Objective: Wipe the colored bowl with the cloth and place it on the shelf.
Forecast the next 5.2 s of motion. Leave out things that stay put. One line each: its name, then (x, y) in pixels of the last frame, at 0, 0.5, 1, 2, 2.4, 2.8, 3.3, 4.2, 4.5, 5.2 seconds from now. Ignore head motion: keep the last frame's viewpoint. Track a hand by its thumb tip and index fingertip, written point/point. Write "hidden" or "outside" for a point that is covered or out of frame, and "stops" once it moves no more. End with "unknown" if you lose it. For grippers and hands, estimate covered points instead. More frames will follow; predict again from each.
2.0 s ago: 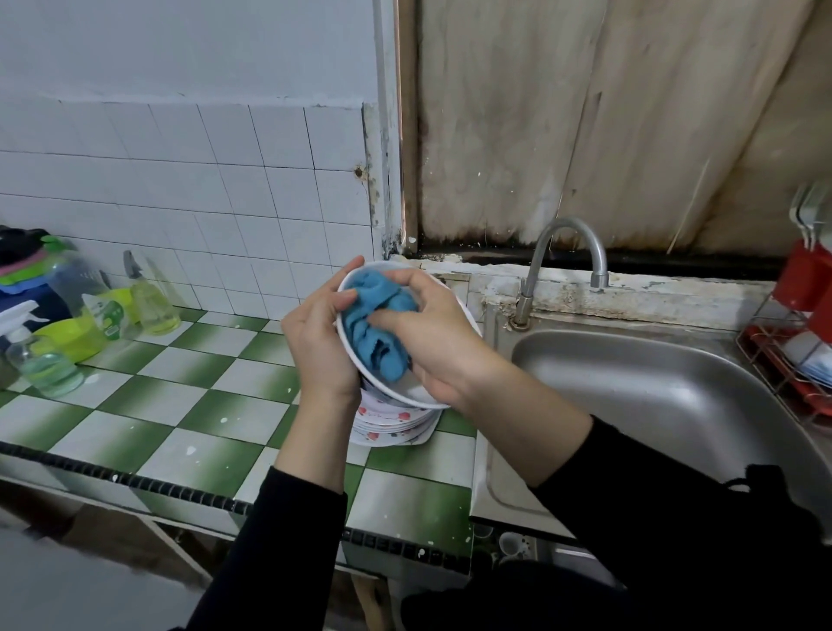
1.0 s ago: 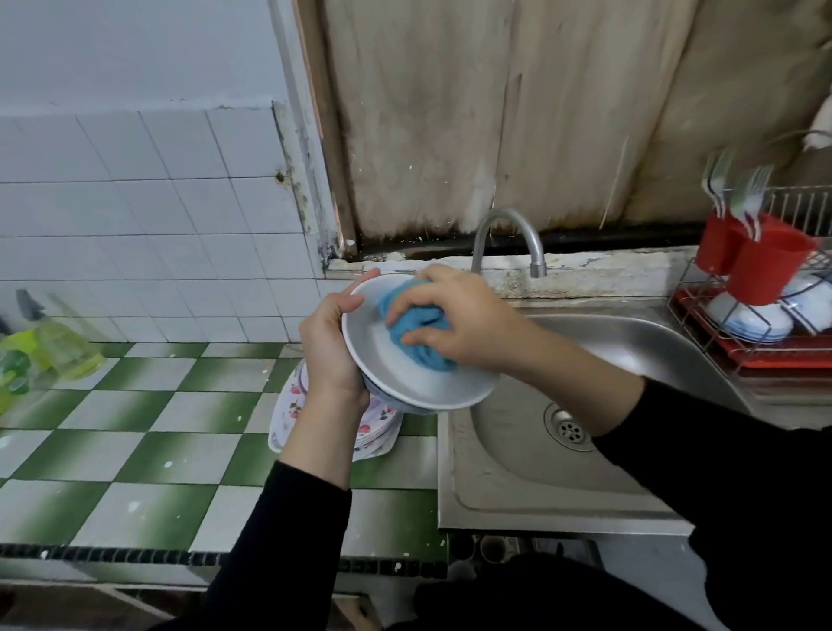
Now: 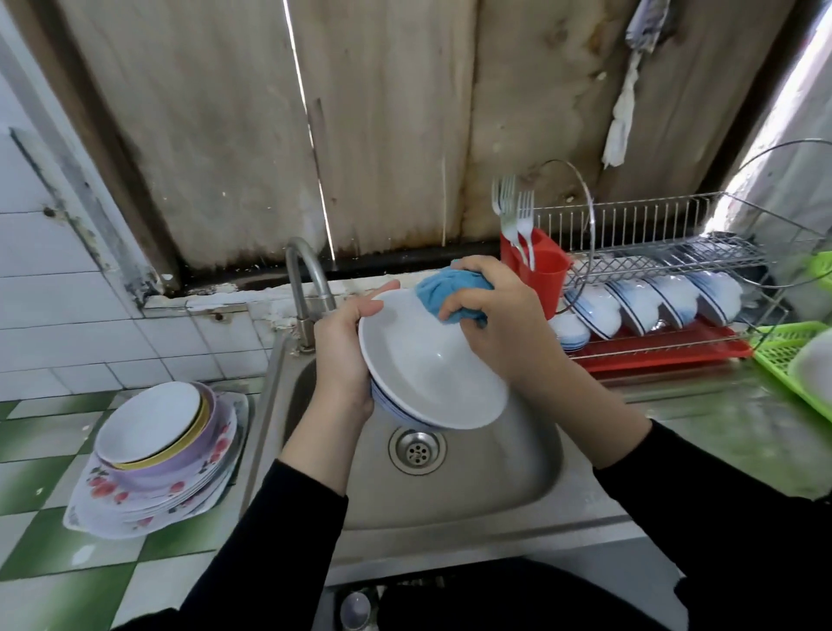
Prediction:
blue cloth: (451, 293) (574, 300) (703, 341) outside outside outside outside outside outside outside
white bowl with blue stripes: (430, 362) (578, 365) (643, 335) (696, 293) (813, 301) outside outside outside outside outside
left hand: (380, 306)/(400, 290) (544, 300)/(561, 297) (593, 281)/(602, 267) (650, 231)/(651, 240) (760, 234)/(765, 252) outside outside outside outside (830, 313)/(823, 302)
right hand: (467, 319)/(448, 316) (577, 328)/(568, 313) (729, 356)/(733, 341) outside (815, 354)/outside outside outside outside outside outside

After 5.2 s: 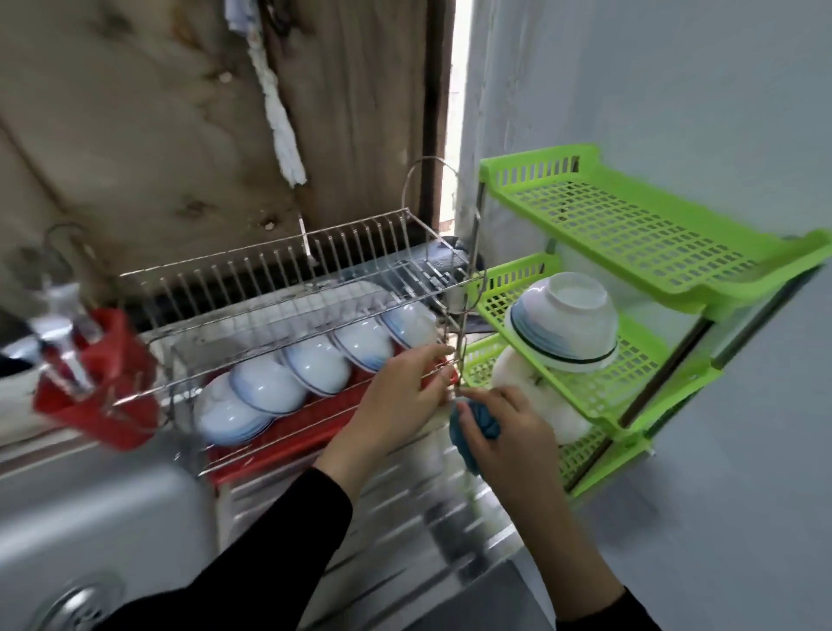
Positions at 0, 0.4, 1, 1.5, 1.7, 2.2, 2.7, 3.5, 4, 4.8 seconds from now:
blue cloth: (471, 431) (271, 608) outside outside outside outside outside outside outside outside
left hand: (451, 367)/(454, 348) (187, 594)/(203, 542) unknown
right hand: (461, 400)/(462, 393) (230, 590)/(258, 565) outside outside outside outside outside outside outside unknown

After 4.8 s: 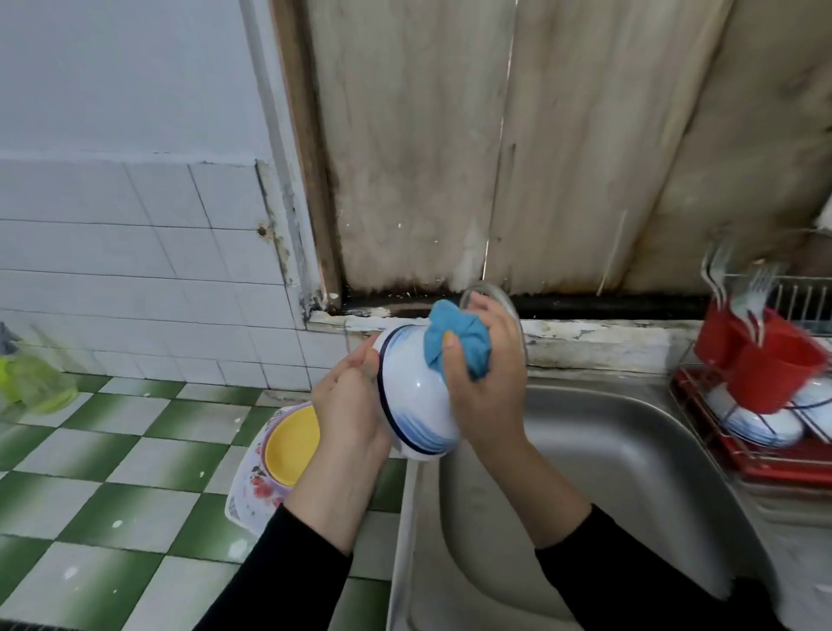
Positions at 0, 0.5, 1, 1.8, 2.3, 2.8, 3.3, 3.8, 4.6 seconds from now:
blue cloth: (458, 338) (475, 365) (473, 402) (519, 392) (458, 309) (466, 305) (495, 328) (478, 395) (523, 326)
white bowl with blue stripes: (419, 392) (422, 382) (434, 372) (440, 350) (438, 389) (438, 365) (450, 371) (441, 336) (429, 362)
left hand: (378, 357)/(388, 337) (376, 350)/(383, 331) (377, 344)/(391, 327) (363, 339)/(373, 307) (382, 333)/(399, 314) (385, 318)/(394, 299) (397, 327)/(408, 310) (372, 286)/(384, 274) (357, 307)/(374, 320)
right hand: (448, 334)/(457, 317) (474, 361)/(472, 352) (457, 406)/(456, 388) (537, 384)/(539, 343) (472, 301)/(452, 291) (466, 283)/(446, 278) (496, 297)/(480, 292) (465, 410)/(474, 377) (574, 293)/(542, 314)

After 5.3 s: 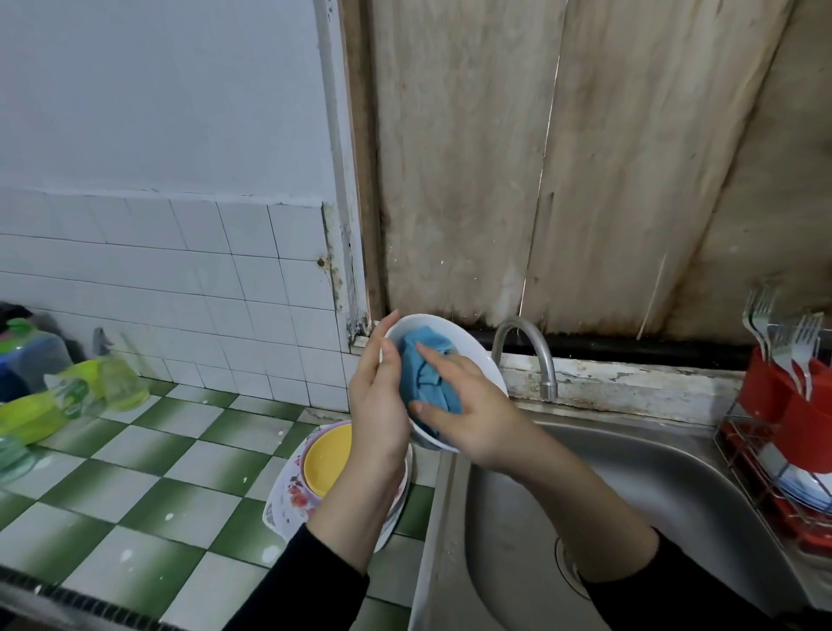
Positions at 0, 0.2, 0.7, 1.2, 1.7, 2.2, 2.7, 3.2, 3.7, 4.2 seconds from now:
blue cloth: (426, 373) (412, 403) (440, 415) (455, 421) (440, 456) (400, 445) (402, 428) (438, 461) (437, 463) (378, 444)
white bowl with blue stripes: (443, 381) (437, 388) (428, 394) (439, 418) (436, 445) (425, 441) (420, 438) (409, 444) (388, 447) (408, 444)
left hand: (387, 339)/(406, 314) (373, 348)/(393, 324) (369, 349)/(390, 328) (390, 370)/(413, 361) (395, 385)/(413, 377) (369, 382)/(395, 373) (369, 376)/(397, 370) (364, 376)/(392, 372) (347, 381)/(370, 372) (357, 378)/(385, 370)
right hand: (408, 401)/(410, 348) (407, 432)/(388, 409) (444, 415)/(416, 403) (461, 419)/(428, 418) (416, 447)/(410, 427) (390, 473)/(373, 451) (398, 442)/(385, 417) (445, 459)/(416, 460) (440, 473)/(408, 472) (366, 453)/(353, 425)

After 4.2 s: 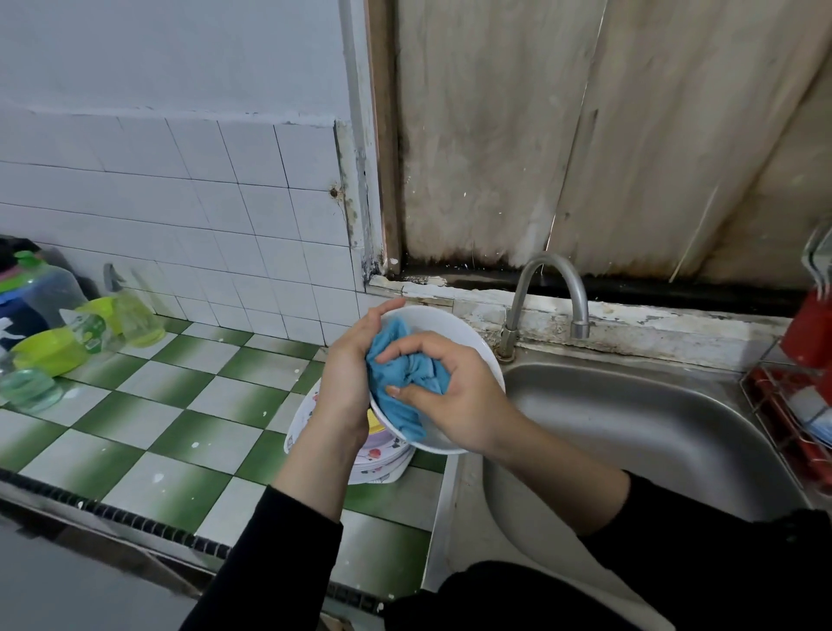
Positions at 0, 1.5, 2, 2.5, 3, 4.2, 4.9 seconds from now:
blue cloth: (406, 377) (366, 365) (438, 344) (549, 454) outside outside outside
white bowl with blue stripes: (435, 379) (365, 374) (420, 387) (535, 423) (644, 428) outside outside
left hand: (382, 309)/(411, 302) (318, 323)/(338, 306) (386, 331)/(406, 316) (488, 348)/(506, 338) (575, 368)/(578, 345) outside outside
right hand: (393, 386)/(380, 357) (363, 375)/(344, 343) (445, 374)/(429, 339) (578, 474)/(548, 464) outside unknown

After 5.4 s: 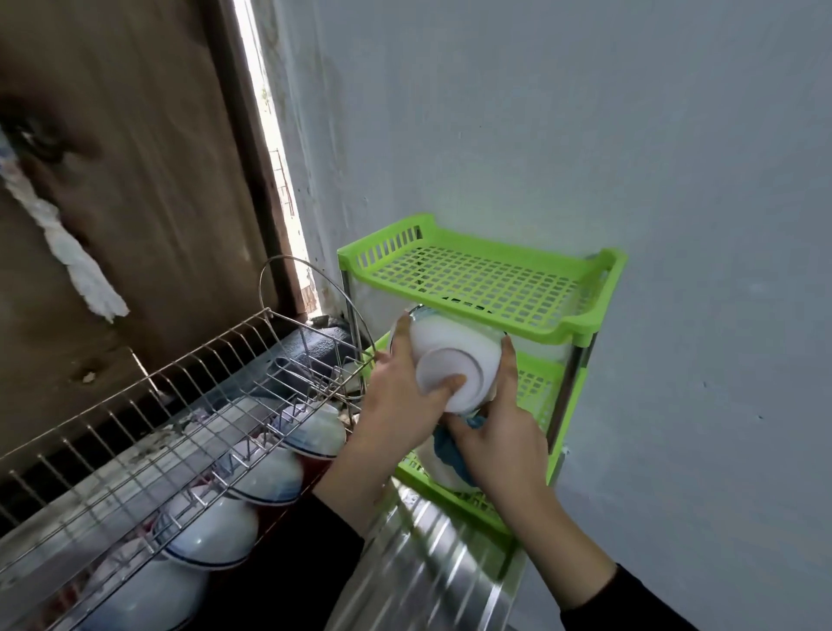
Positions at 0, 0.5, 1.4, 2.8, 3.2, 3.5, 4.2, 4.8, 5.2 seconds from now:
blue cloth: (454, 445) (461, 450) (468, 521) hidden hidden hidden hidden hidden hidden
white bowl with blue stripes: (454, 359) (472, 355) (461, 376) hidden hidden hidden hidden hidden hidden
left hand: (461, 374)/(407, 307) (463, 364)/(429, 322) (405, 453)/(392, 407) unknown
right hand: (442, 400)/(521, 336) (450, 380)/(527, 340) (449, 474)/(454, 416) unknown

